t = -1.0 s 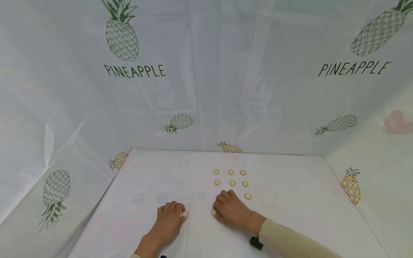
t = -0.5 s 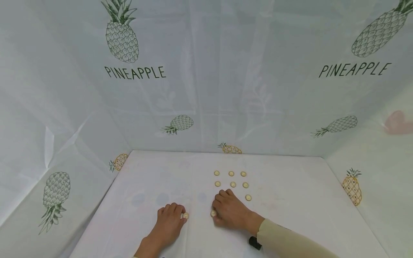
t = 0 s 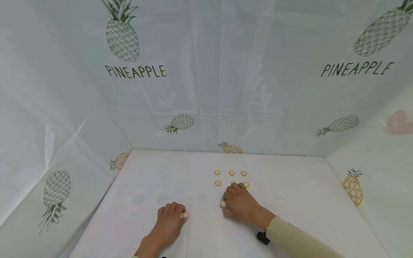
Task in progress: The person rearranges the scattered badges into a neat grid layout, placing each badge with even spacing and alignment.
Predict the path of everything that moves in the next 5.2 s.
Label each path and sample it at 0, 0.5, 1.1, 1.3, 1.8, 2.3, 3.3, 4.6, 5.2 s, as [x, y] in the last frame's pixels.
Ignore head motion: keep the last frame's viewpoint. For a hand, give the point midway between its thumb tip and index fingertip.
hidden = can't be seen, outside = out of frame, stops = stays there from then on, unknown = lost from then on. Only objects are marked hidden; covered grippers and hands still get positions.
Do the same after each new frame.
small round gold badge: [223, 204] [235, 194] stops
small round gold badge: [186, 215] [186, 215] [186, 215] [186, 215] [186, 215] [186, 215] [186, 215] [187, 209] [215, 195]
left hand: [185, 220] [186, 221] [186, 221] [186, 221] [186, 220] [186, 221] [186, 221] [186, 212] [214, 199]
right hand: [226, 207] [238, 198] stops

